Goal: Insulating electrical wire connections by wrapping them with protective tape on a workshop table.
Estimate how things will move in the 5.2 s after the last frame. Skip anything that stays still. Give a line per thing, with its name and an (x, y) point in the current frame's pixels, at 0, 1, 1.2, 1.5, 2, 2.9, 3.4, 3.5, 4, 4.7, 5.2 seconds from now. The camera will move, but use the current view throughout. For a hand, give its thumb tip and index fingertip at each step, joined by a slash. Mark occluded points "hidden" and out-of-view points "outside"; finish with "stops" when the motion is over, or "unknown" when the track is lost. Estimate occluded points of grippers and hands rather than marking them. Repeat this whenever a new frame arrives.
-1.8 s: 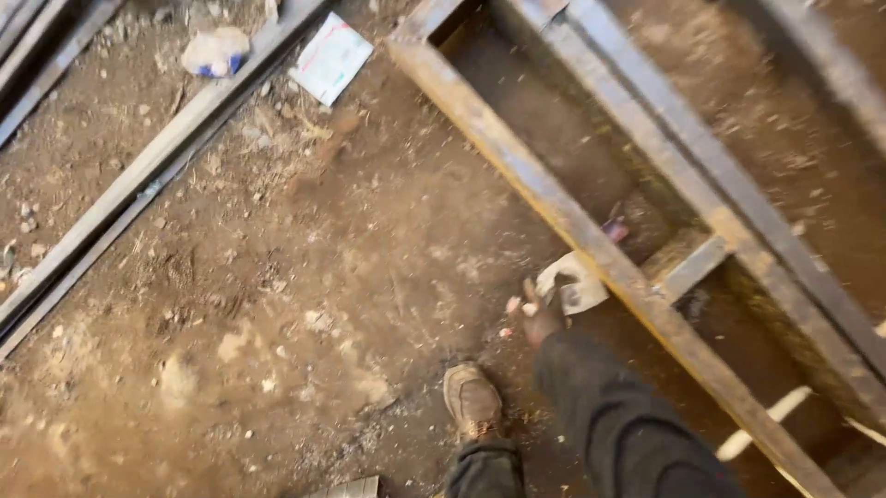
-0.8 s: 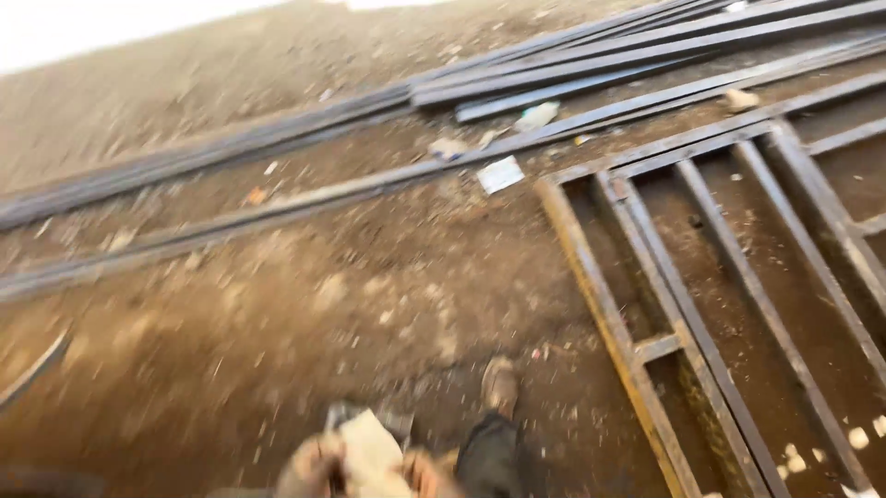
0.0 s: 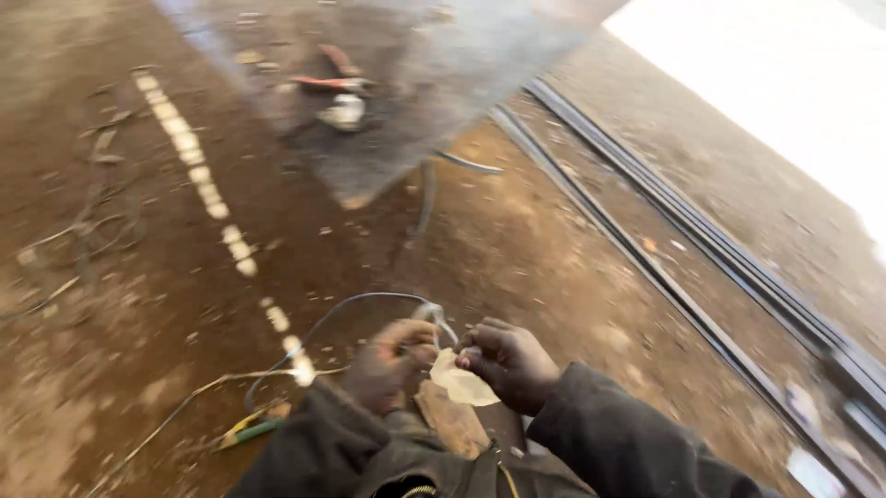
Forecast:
off-white plastic strip: (460, 379) (301, 180) (303, 165) (385, 153) (256, 78) (203, 78) (217, 86) (225, 82) (230, 65) (182, 40) (201, 26)
grey electrical cable: (436, 315) (230, 235) (217, 144) (213, 83) (265, 53) (238, 87) (235, 82) (234, 81) (231, 77) (185, 37) (171, 50)
left hand: (436, 344)/(436, 334) (216, 191)/(222, 214) (201, 143)/(214, 160) (191, 78)/(205, 74) (240, 45)/(259, 39) (217, 74)/(235, 72) (222, 85)/(235, 78) (214, 88)/(235, 78) (231, 63)/(234, 56) (194, 15)/(196, 13) (192, 29)/(204, 27)
right hand: (456, 355)/(463, 353) (350, 90)/(349, 102) (370, 90)/(371, 96) (396, 82)/(400, 81) (258, 61)/(267, 68) (215, 62)/(223, 65) (217, 60)/(227, 69) (233, 57)/(239, 67) (246, 74)/(249, 74) (188, 63)/(186, 65) (222, 4)/(223, 14)

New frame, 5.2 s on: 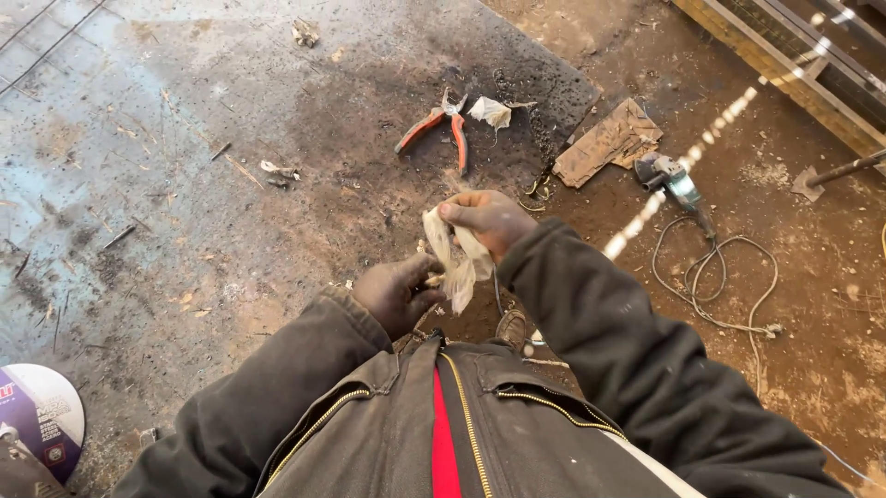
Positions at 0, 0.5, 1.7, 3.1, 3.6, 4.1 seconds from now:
off-white plastic strip: (458, 256) (409, 235) (447, 276) (465, 308) (446, 255) (444, 292)
grey electrical cable: (497, 290) (441, 281) hidden (466, 269) (467, 310) (494, 255)
left hand: (442, 291)/(441, 270) (424, 282)/(411, 282) (449, 288)/(441, 305) (441, 263)/(433, 289) (455, 284)/(447, 303) (449, 294)/(431, 278)
right hand: (439, 212)/(441, 223) (435, 234)/(441, 251) (435, 250)/(437, 261) (467, 312)/(468, 323) (469, 241)/(467, 251) (448, 292)/(444, 286)

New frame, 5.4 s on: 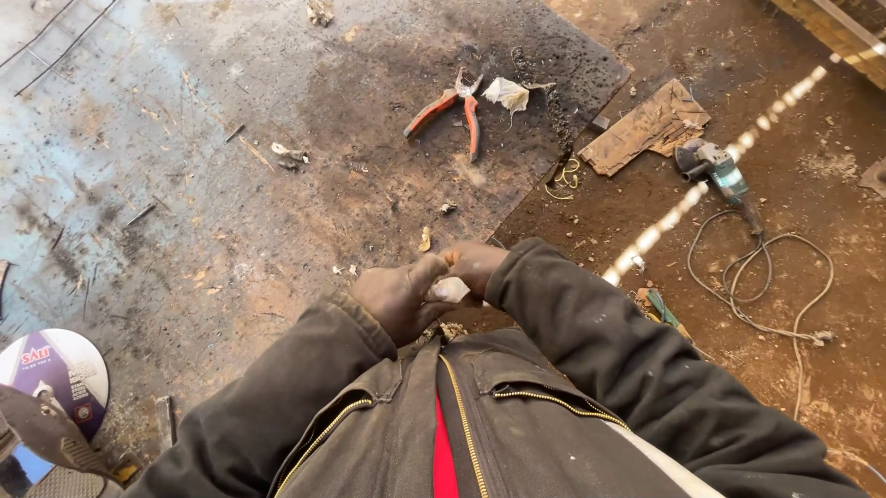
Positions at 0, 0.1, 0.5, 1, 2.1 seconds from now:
off-white plastic strip: (448, 289) (442, 285) (435, 266) (439, 284) (425, 268)
grey electrical cable: (468, 299) (466, 303) (500, 246) hidden hidden
left hand: (450, 306)/(444, 279) (440, 298)/(436, 277) (418, 257)/(410, 276) (443, 300)/(439, 288) (414, 245)/(423, 281)
right hand: (424, 275)/(427, 287) (418, 274)/(424, 283) (424, 283)/(436, 299) (435, 266)/(440, 268) (421, 260)/(432, 265)

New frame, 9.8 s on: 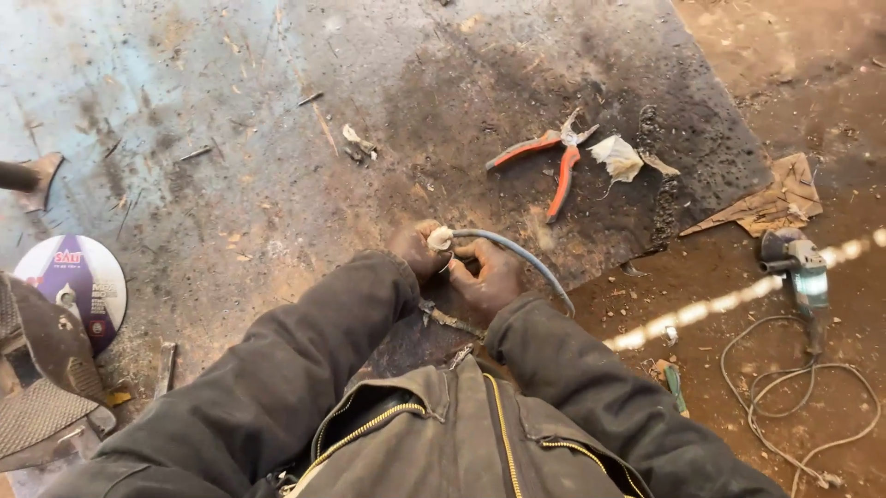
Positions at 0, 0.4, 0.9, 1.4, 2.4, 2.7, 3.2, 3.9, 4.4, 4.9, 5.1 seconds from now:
off-white plastic strip: (440, 238) (440, 237) (441, 236) (446, 237) (457, 244) (459, 242) (456, 248) (458, 249) (479, 287) (471, 304) (470, 303)
grey electrical cable: (480, 234) (479, 235) (482, 233) (485, 234) (487, 244) (493, 241) (489, 245) (494, 251) (517, 293) (518, 310) (515, 308)
roll of black electrical tape: (447, 260) (450, 258) (451, 258) (454, 260) (456, 267) (459, 266) (456, 268) (463, 273) (488, 264) (476, 299) (478, 305)
left hand: (454, 255)/(446, 247) (452, 254)/(445, 247) (453, 253)/(445, 247) (457, 260)/(453, 250) (463, 262)/(460, 254) (465, 263)/(459, 252) (464, 260)/(459, 252) (464, 260)/(458, 253) (470, 279)/(463, 294) (475, 310)/(462, 315) (472, 314)/(456, 315)
right hand: (454, 256)/(455, 246) (456, 251)/(451, 251) (461, 253)/(458, 251) (463, 260)/(467, 259) (464, 270)/(465, 266) (467, 270)/(471, 274) (464, 264)/(466, 267) (449, 275)/(453, 279) (470, 273)/(475, 275) (461, 289)/(467, 280) (466, 299)/(469, 288)

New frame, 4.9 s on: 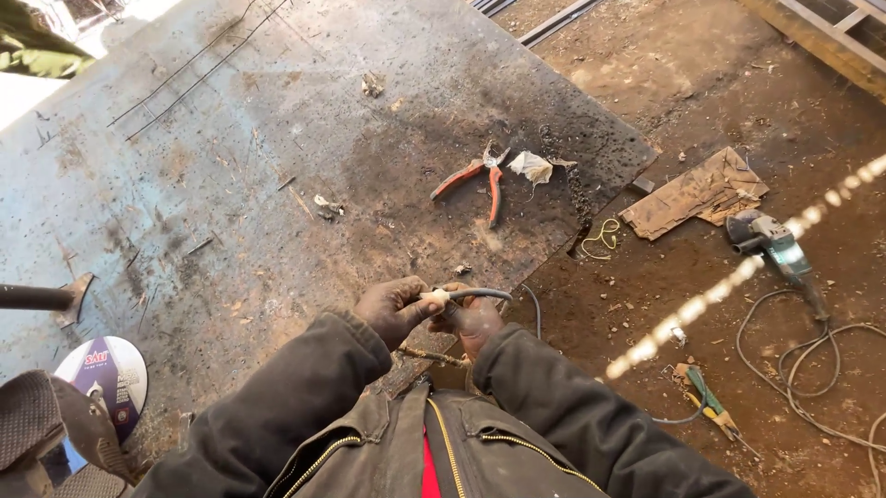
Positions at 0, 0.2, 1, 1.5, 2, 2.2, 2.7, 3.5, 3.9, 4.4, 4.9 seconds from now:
off-white plastic strip: (436, 296) (438, 299) (439, 297) (433, 299) (443, 316) (447, 314) hidden hidden hidden hidden hidden
grey electrical cable: (476, 292) (476, 294) (474, 300) (473, 303) (473, 329) (479, 327) (473, 301) (481, 334) (469, 321) (454, 302) (465, 307)
roll of black electrical tape: (451, 307) (452, 310) (453, 318) (452, 290) (440, 302) (442, 305) (449, 312) (443, 286) (446, 299) (451, 314) (464, 335)
left hand: (440, 300)/(431, 309) (440, 308)/(428, 313) (444, 299)/(444, 296) (439, 302)/(442, 302) (451, 330)/(429, 319) (455, 324)/(443, 308) (447, 292)/(440, 300) (430, 295)/(433, 307) (448, 326)/(434, 317) (444, 306)/(429, 310) (434, 293)/(434, 299)
right hand: (435, 299)/(441, 294) (440, 305)/(443, 299) (451, 336)/(452, 324) (453, 314)/(454, 284) (448, 311)/(451, 310) (451, 309)/(451, 312) (435, 324)/(439, 313) (440, 295)/(445, 268) (445, 310)/(445, 309) (444, 312)/(452, 315) (445, 353)/(452, 341)

